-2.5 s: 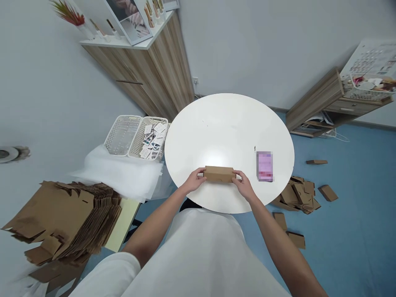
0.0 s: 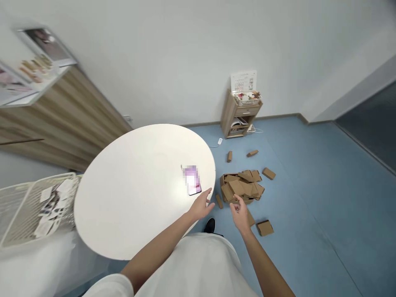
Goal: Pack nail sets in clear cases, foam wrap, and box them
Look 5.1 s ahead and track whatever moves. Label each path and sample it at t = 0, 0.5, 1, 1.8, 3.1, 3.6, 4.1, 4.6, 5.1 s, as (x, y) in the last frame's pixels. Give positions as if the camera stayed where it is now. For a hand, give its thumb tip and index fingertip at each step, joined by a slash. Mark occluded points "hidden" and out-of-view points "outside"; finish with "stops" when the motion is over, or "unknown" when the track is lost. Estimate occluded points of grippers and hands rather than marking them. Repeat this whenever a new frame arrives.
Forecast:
white card of purple press-on nails: hidden hidden hidden (30, 233) (35, 223) (22, 232) (45, 230) (101, 222) (110, 221)
left hand: (214, 204)/(212, 190) (126, 234)/(129, 225) (82, 263)/(86, 255) (32, 230)/(35, 225) (37, 224)/(38, 220) (20, 237)/(19, 232) (45, 237)/(45, 227) (94, 239)/(92, 214) (102, 235)/(102, 213)
right hand: (232, 204)/(234, 195) (140, 218)/(145, 215) (96, 234)/(103, 231) (34, 232)/(43, 227) (33, 226)/(45, 217) (26, 230)/(38, 218) (45, 234)/(55, 217) (105, 233)/(110, 208) (115, 228)/(120, 208)

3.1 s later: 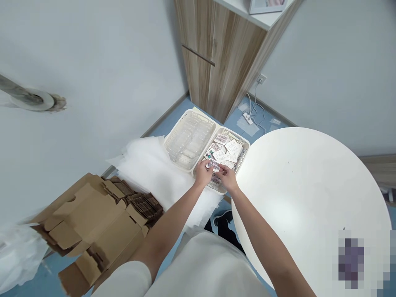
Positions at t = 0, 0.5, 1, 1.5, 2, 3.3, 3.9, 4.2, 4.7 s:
white card of purple press-on nails: (214, 167) (219, 178) (253, 213) (306, 261) (298, 254) (252, 204) (245, 189) (244, 186) (246, 185)
left hand: (212, 167)/(210, 161) (215, 181)/(211, 172) (248, 216)/(244, 199) (295, 272)/(302, 244) (292, 265)/(296, 239) (244, 212)/(245, 198) (239, 197)/(240, 183) stops
right hand: (217, 172)/(218, 165) (226, 183)/(226, 173) (262, 225)/(262, 204) (304, 275)/(316, 251) (302, 268)/(306, 245) (259, 223)/(261, 209) (253, 205)/(254, 193) (254, 199)/(254, 188) (257, 202)/(256, 191)

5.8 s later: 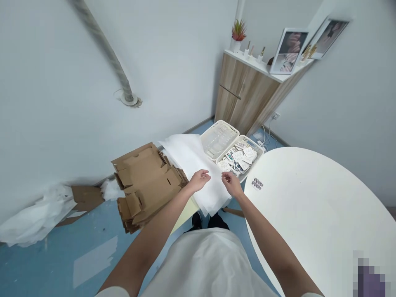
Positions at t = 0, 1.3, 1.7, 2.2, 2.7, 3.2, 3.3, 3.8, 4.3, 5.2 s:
clear hinged plastic case: hidden (216, 145) (217, 152) (232, 194) (272, 235) (337, 277) (347, 282) (363, 291) (349, 290) outside
left hand: (210, 176)/(209, 173) (210, 144)/(212, 144) (215, 154)/(212, 145) (228, 193)/(228, 190) (266, 229)/(262, 226) (317, 265)/(309, 248) (329, 276)/(320, 255) (350, 282)/(341, 278) (338, 276)/(330, 274) outside/(345, 274)
right hand: (224, 178)/(222, 173) (219, 146)/(219, 138) (223, 152)/(228, 143) (241, 192)/(245, 183) (282, 251)/(278, 241) (345, 292)/(337, 283) outside/(347, 288) (349, 296)/(347, 286) outside/(339, 285) outside/(348, 291)

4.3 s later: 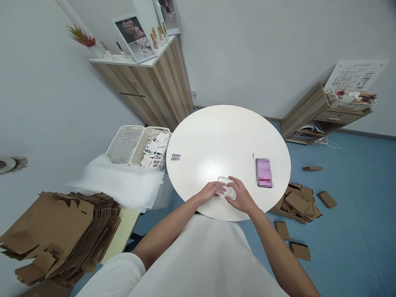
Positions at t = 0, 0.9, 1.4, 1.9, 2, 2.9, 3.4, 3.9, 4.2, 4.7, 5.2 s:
clear hinged plastic case: (226, 186) (228, 189) (226, 194) (226, 185) (227, 181) (222, 184) (222, 182) (222, 181) (222, 179) stops
left hand: (221, 183)/(226, 184) (227, 200)/(227, 178) (227, 200)/(226, 195) (221, 191)/(221, 190) (221, 191)/(221, 190) (218, 192)/(216, 186) (217, 194)/(216, 187) (216, 197)/(215, 187) (217, 196)/(217, 187) (188, 180)/(189, 173) (168, 162)/(172, 154)
right hand: (229, 197)/(227, 187) (231, 199)/(230, 187) (229, 190)/(227, 188) (230, 182)/(229, 177) (232, 177)/(230, 175) (229, 191)/(229, 183) (228, 192)/(229, 184) (227, 196)/(229, 188) (228, 193)/(229, 185) (209, 184)/(209, 182) (180, 167)/(184, 157)

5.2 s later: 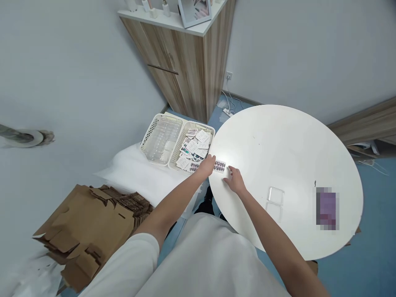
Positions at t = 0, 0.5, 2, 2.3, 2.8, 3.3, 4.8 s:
white card of purple press-on nails: (220, 167) (221, 167) (256, 199) (272, 215) (274, 211) (273, 210) (291, 221)
clear hinged plastic case: (274, 204) (274, 204) (274, 204) (274, 204) (274, 204) (274, 204) (291, 215)
left hand: (210, 169)/(215, 160) (211, 170)/(217, 162) (247, 204)/(252, 189) (264, 221)/(268, 205) (266, 218)/(268, 202) (265, 218)/(268, 201) (284, 224)/(277, 213)
right hand: (225, 179)/(229, 167) (222, 174)/(226, 162) (257, 207)/(262, 192) (274, 224)/(277, 208) (276, 220)/(277, 205) (276, 220)/(277, 204) (309, 220)/(297, 213)

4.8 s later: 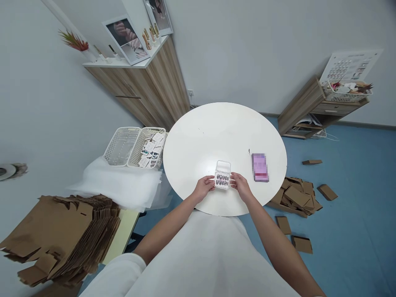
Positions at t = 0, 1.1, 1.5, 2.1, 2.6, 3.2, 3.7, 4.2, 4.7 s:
white card of purple press-on nails: (223, 180) (223, 177) (222, 178) (222, 178) (203, 174) (171, 158) stops
clear hinged plastic case: (223, 176) (223, 177) (222, 178) (222, 178) (203, 174) (171, 158) stops
left hand: (216, 183)/(215, 178) (215, 181)/(215, 177) (214, 180)/(215, 178) (216, 184)/(214, 181) (199, 179)/(197, 172) (170, 161)/(168, 158) (170, 161)/(168, 157) (164, 189)/(166, 186) (144, 202)/(143, 197)
right hand: (234, 175)/(231, 175) (232, 177)/(231, 171) (229, 183)/(231, 178) (227, 184)/(230, 180) (206, 178)/(210, 174) (174, 162)/(178, 158) (173, 162)/(179, 155) (170, 183)/(172, 178) (153, 196)/(152, 189)

